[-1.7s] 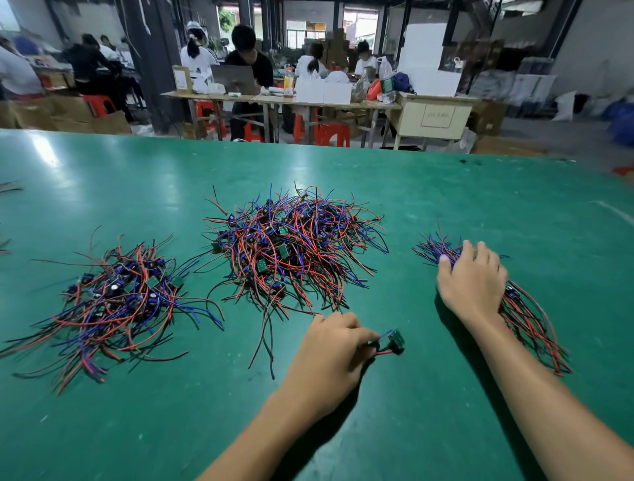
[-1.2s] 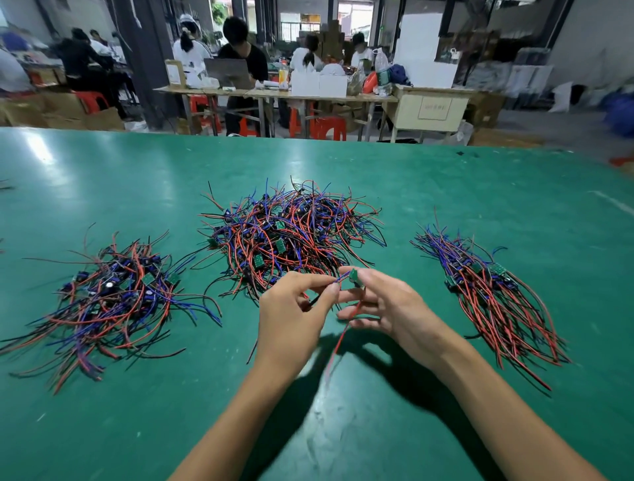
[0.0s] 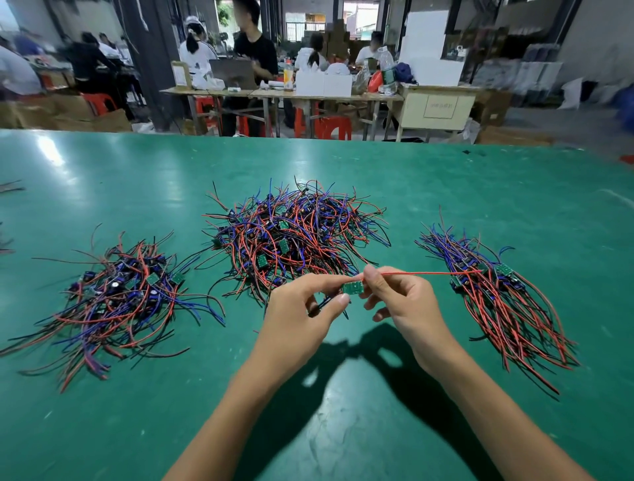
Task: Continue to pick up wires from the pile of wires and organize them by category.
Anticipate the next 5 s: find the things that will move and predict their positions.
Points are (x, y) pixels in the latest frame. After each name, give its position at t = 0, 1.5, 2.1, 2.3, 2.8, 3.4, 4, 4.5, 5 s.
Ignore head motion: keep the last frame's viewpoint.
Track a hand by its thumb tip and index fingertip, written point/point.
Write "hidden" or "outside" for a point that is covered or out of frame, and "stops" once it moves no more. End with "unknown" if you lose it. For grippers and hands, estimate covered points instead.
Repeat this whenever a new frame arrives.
small circuit board with red, black and blue wires: (353, 288) (301, 279) (320, 266) (333, 279) (335, 284) (120, 288) hidden hidden hidden
small circuit board with red, black and blue wires: hidden hidden hidden hidden hidden hidden (233, 274) (332, 282) (322, 275)
left hand: (346, 296)/(354, 276) (306, 288)/(308, 275) (321, 275)/(319, 260) (335, 290)/(327, 254) (326, 286)/(327, 284) (157, 304)/(142, 293) (252, 255)/(253, 261) (332, 314)/(327, 307) (323, 281)/(327, 277)
right hand: (368, 266)/(353, 282) (337, 276)/(344, 284) (363, 281)/(350, 262) (340, 280)/(329, 271) (341, 279)/(332, 272) (336, 302)/(326, 292) (330, 312)/(317, 311) (334, 281)/(320, 282) (319, 290)/(315, 294)

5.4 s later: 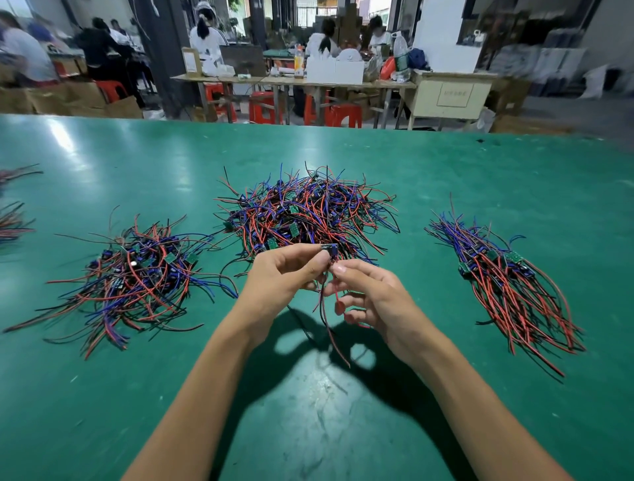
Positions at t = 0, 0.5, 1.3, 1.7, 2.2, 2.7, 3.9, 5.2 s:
small circuit board with red, black and blue wires: hidden hidden (256, 297) (278, 306) (279, 310) (256, 261) (289, 280) (133, 266)
left hand: (326, 258)/(331, 253) (124, 260)/(95, 246) (234, 281)/(226, 260) (283, 307)/(279, 288) (280, 322)/(281, 305) (253, 257)/(266, 254) (293, 259)/(299, 246) (150, 267)/(133, 259)
right hand: (331, 267)/(326, 271) (334, 289)/(328, 283) (294, 320)/(305, 316) (317, 299)/(325, 289) (320, 302)/(329, 306) (341, 270)/(337, 280) (324, 301)/(323, 290) (341, 277)/(330, 274)

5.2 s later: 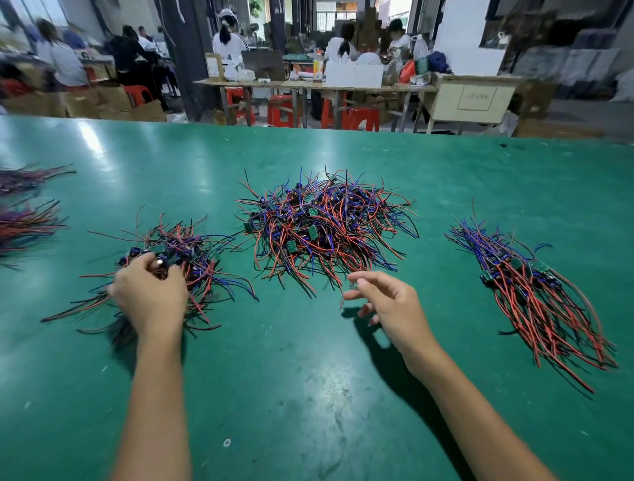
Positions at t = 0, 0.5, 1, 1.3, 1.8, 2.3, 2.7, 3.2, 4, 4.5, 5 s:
small circuit board with red, black and blue wires: hidden hidden (375, 281) (373, 268) (276, 194) (169, 242) stops
small circuit board with red, black and blue wires: hidden hidden hidden hidden hidden hidden hidden (330, 272) (371, 283) (371, 279) (350, 273)
left hand: (175, 265)/(160, 257) (256, 243)/(255, 249) (399, 273)/(386, 283) (368, 283)/(368, 270) (278, 205)/(282, 204) (247, 237)/(239, 235) (287, 278)/(280, 267) (337, 282)/(328, 265) (364, 293)/(372, 280) (366, 286)/(374, 276) (346, 280)/(357, 259)
right hand: (360, 281)/(349, 278) (345, 297)/(334, 298) (356, 285)/(350, 277) (385, 257)/(373, 251) (393, 247)/(375, 245) (351, 295)/(343, 288) (346, 299)/(339, 298) (331, 300)/(334, 260) (413, 238)/(406, 245) (418, 239)/(403, 241) (357, 269)/(350, 276)

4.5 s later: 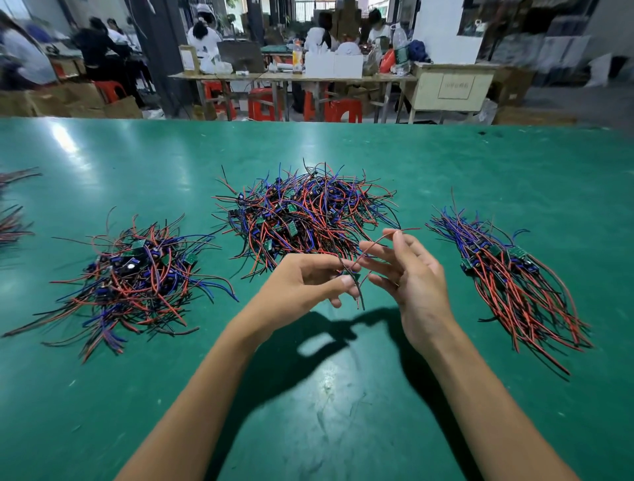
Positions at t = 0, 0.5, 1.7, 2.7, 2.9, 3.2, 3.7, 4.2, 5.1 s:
small circuit board with red, black and blue wires: (351, 274) (330, 268) (342, 259) (145, 259) hidden hidden hidden hidden hidden
small circuit board with red, black and blue wires: hidden hidden hidden hidden (267, 246) (267, 246) (278, 238) (297, 244) (302, 247)
left hand: (346, 281)/(354, 270) (326, 276)/(336, 254) (338, 258)/(348, 249) (152, 259)/(136, 243) (235, 234)/(231, 243) (263, 258)/(259, 266) (320, 270)/(322, 282) (344, 283)/(341, 288) (295, 232)/(300, 230)
right hand: (396, 230)/(381, 233) (336, 264)/(330, 271) (350, 255)/(348, 249) (347, 267)/(338, 267) (344, 272)/(337, 272) (341, 275)/(334, 276) (335, 277)/(330, 277) (339, 268)/(324, 278) (366, 252)/(371, 252)

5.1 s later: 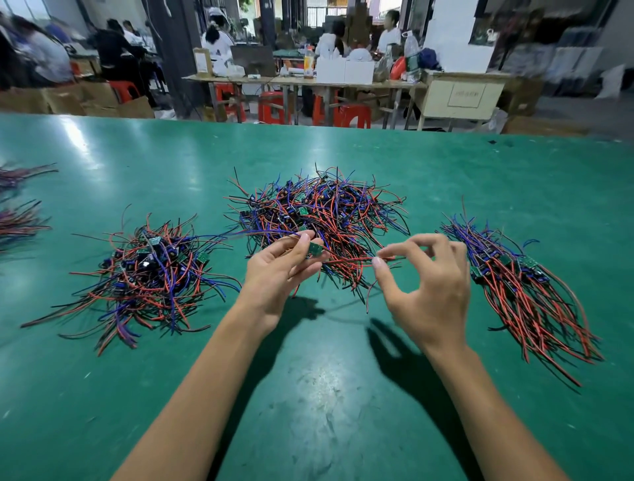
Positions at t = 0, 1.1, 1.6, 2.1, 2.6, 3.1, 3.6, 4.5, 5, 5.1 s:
small circuit board with red, black and blue wires: (314, 250) (378, 258) (349, 293) (345, 297) (345, 299) (348, 304) (337, 318) (335, 259) (385, 251) (382, 259)
left hand: (308, 235)/(313, 234) (329, 261)/(334, 238) (360, 282)/(366, 280) (362, 279)/(370, 289) (358, 280)/(366, 287) (362, 285)/(368, 299) (359, 304)/(362, 316) (332, 238)/(333, 244) (337, 255)/(352, 231) (337, 244)/(350, 238)
right hand: (378, 257)/(383, 257) (381, 254)/(370, 251) (358, 269)/(350, 273) (360, 269)/(357, 272) (364, 265)/(365, 269) (369, 269)/(350, 272) (405, 262)/(406, 261) (341, 269)/(347, 259) (393, 242)/(384, 252) (390, 244)/(381, 257)

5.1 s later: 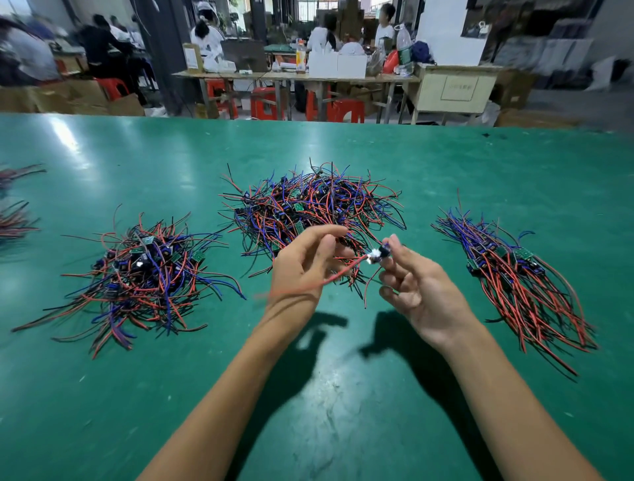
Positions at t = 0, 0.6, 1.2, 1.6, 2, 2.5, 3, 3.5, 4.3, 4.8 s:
small circuit board with red, black and blue wires: (379, 254) (362, 295) (355, 314) (357, 315) (347, 295) (363, 276) (365, 264) (371, 263) (467, 257) (526, 253)
left hand: (333, 239)/(346, 233) (369, 278)/(380, 284) (367, 304)/(374, 320) (365, 302)/(374, 321) (350, 265)/(364, 288) (337, 283)/(348, 285) (341, 269)/(351, 281) (345, 274)/(352, 275) (355, 270)/(350, 284) (316, 263)/(312, 270)
right hand: (387, 238)/(379, 251) (365, 258)/(351, 268) (400, 260)/(384, 258) (415, 256)/(402, 251) (370, 248)/(351, 253) (400, 238)/(384, 240) (409, 230)/(403, 244) (405, 239)/(393, 236) (494, 203)/(495, 214) (364, 260)/(368, 264)

